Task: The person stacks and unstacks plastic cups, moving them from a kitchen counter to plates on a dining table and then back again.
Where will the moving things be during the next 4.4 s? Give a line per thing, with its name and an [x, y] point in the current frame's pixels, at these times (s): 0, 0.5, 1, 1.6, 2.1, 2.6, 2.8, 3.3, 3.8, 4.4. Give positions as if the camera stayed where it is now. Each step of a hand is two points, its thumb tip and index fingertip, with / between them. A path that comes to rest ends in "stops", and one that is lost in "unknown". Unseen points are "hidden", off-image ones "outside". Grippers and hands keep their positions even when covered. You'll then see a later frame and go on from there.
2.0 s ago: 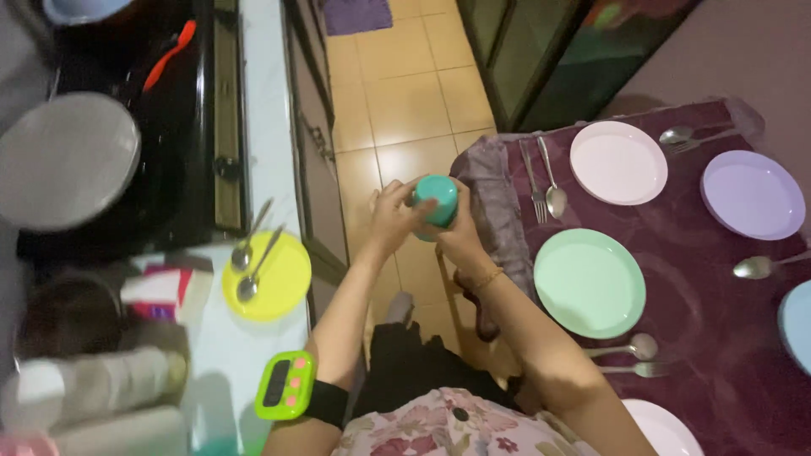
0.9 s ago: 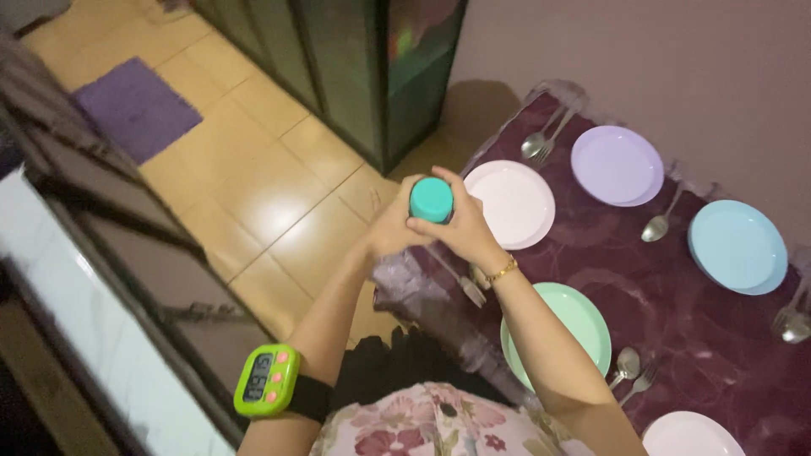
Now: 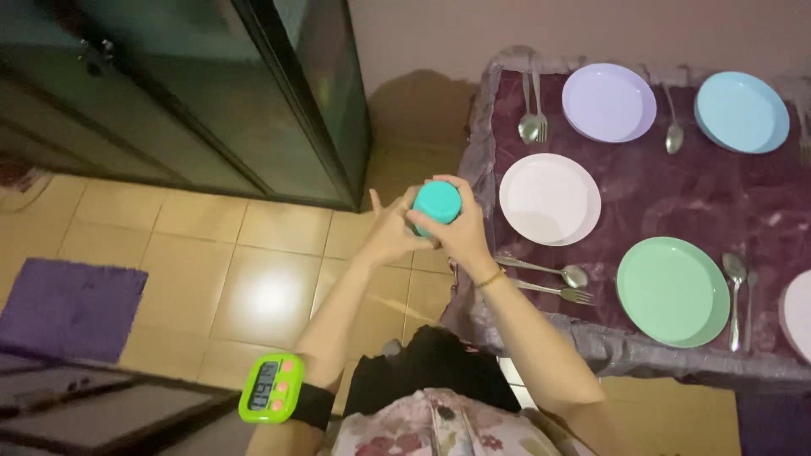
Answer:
teal plastic cup: [436, 205] [454, 163] [474, 103] [491, 89] [513, 122] [566, 131] [604, 120] [671, 78] [704, 82] [712, 147]
left hand: [439, 245]/[427, 193] [455, 202]/[451, 151] [462, 141]/[472, 98] [466, 124]/[506, 99] [486, 143]/[535, 132] [538, 150]/[581, 119] [571, 142]/[616, 112] [630, 99]/[688, 72] [663, 95]/[721, 79] [664, 167]/[771, 136]
right hand: [414, 217]/[436, 183] [428, 167]/[454, 146] [445, 97]/[487, 80] [469, 68]/[495, 50] [490, 108]/[535, 98] [535, 119]/[592, 126] [574, 112]/[627, 120] [644, 63]/[694, 80] [673, 66]/[727, 83] [685, 141]/[754, 135]

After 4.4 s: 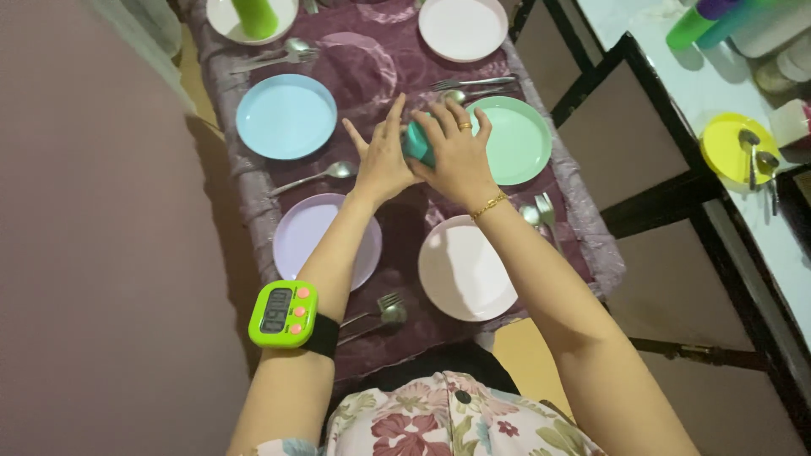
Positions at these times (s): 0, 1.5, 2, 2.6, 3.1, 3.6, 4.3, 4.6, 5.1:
teal plastic cup: [419, 142] [353, 139] [288, 127] [289, 116] [295, 125] stops
left hand: [438, 174]/[400, 97] [361, 164]/[326, 124] [301, 152]/[267, 113] [300, 139]/[269, 103] [305, 145]/[273, 111] [305, 154]/[266, 114] [317, 177]/[266, 119] [350, 177]/[303, 118] [488, 220]/[468, 165]
right hand: [413, 165]/[416, 113] [350, 170]/[355, 104] [269, 151]/[276, 105] [265, 134]/[279, 91] [277, 145]/[285, 102] [279, 150]/[293, 101] [302, 170]/[322, 110] [333, 173]/[359, 113] [466, 216]/[489, 170]

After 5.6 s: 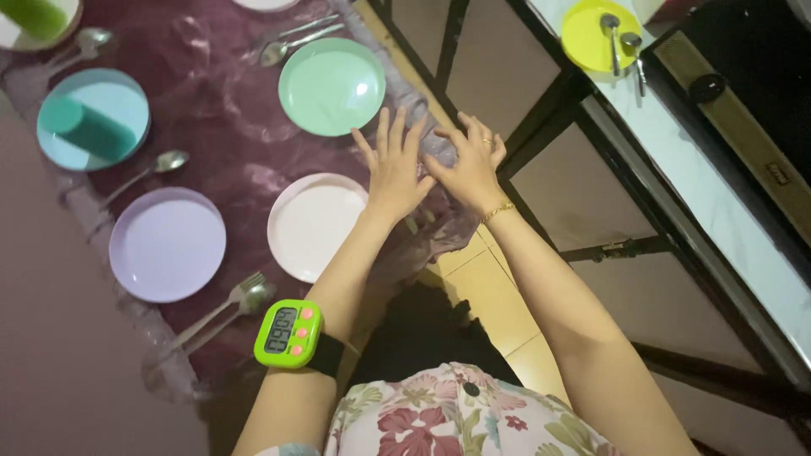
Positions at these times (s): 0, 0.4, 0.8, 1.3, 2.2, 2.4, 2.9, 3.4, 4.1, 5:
left hand: [434, 179]/[420, 118] [471, 132]/[469, 80] [466, 97]/[469, 52] [495, 63]/[496, 27] [492, 5]/outside outside outside outside outside outside
right hand: [424, 163]/[436, 134] [465, 119]/[475, 101] [462, 87]/[469, 68] [488, 54]/[489, 40] outside outside outside outside outside outside

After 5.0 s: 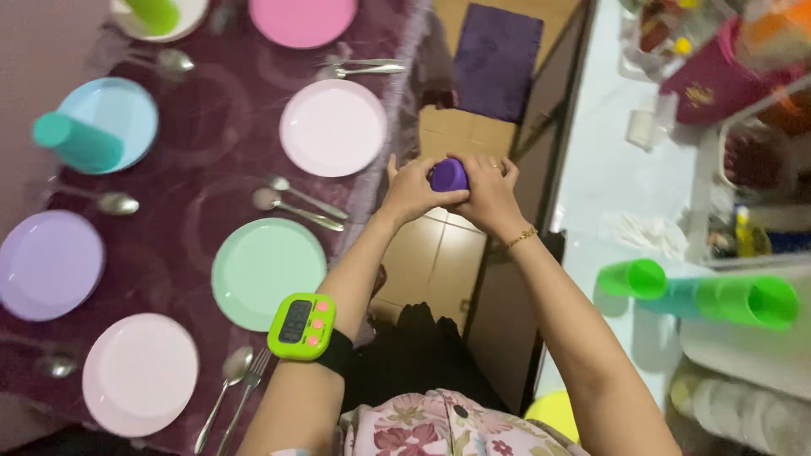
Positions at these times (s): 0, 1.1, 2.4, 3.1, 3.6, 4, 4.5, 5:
purple plastic cup: [447, 177] outside outside outside outside outside outside outside
left hand: [466, 200]/[446, 171] [465, 30]/outside outside outside outside outside outside outside
right hand: [447, 208]/[453, 159] outside outside outside outside outside outside outside

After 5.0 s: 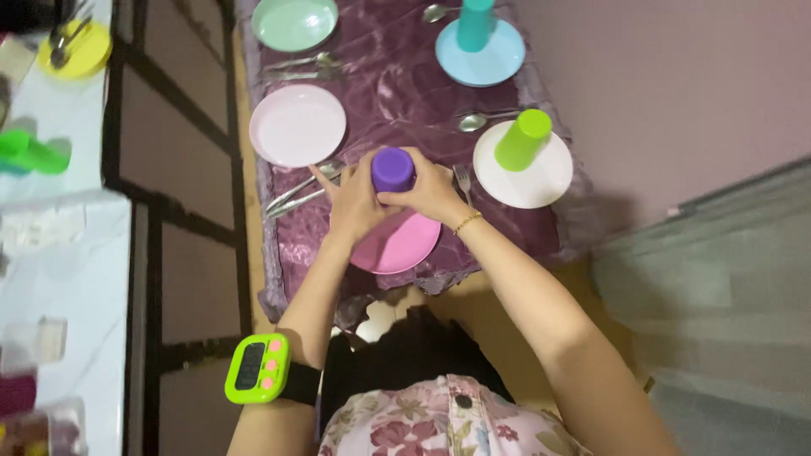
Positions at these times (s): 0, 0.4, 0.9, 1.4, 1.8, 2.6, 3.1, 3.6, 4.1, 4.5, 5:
purple plastic cup: [392, 171] [383, 182] [377, 186] stops
left hand: [409, 208]/[378, 150] [407, 210]/[365, 169] [397, 212]/[356, 183] [397, 216]/[357, 187] [392, 218]/[356, 186] [370, 246]/[332, 212] [277, 319]/[224, 304] [159, 397]/[82, 388] [74, 330]/outside [56, 252]/outside [18, 197]/outside
right hand: [381, 200]/[395, 153] [385, 207]/[378, 160] [384, 215]/[370, 166] [385, 216]/[373, 166] [387, 218]/[371, 156] [364, 226]/[352, 188] [263, 318]/[249, 284] [127, 391]/[116, 359] [43, 302]/[39, 272] [27, 235]/[28, 208] [30, 178]/[15, 147]

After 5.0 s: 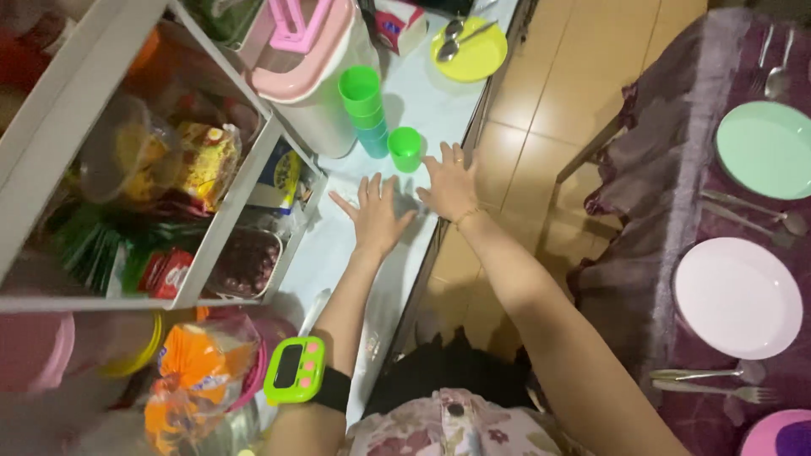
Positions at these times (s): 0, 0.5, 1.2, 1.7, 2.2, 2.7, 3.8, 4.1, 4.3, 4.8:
green plastic cup: [405, 149] [410, 144] [558, 47] outside outside outside outside outside outside outside
left hand: [413, 217]/[391, 178] [411, 188]/[396, 156] [554, 75]/[537, 49] outside outside outside outside outside outside outside
right hand: [419, 195]/[424, 162] [416, 162]/[414, 154] [572, 49]/[569, 55] outside outside outside outside outside outside outside

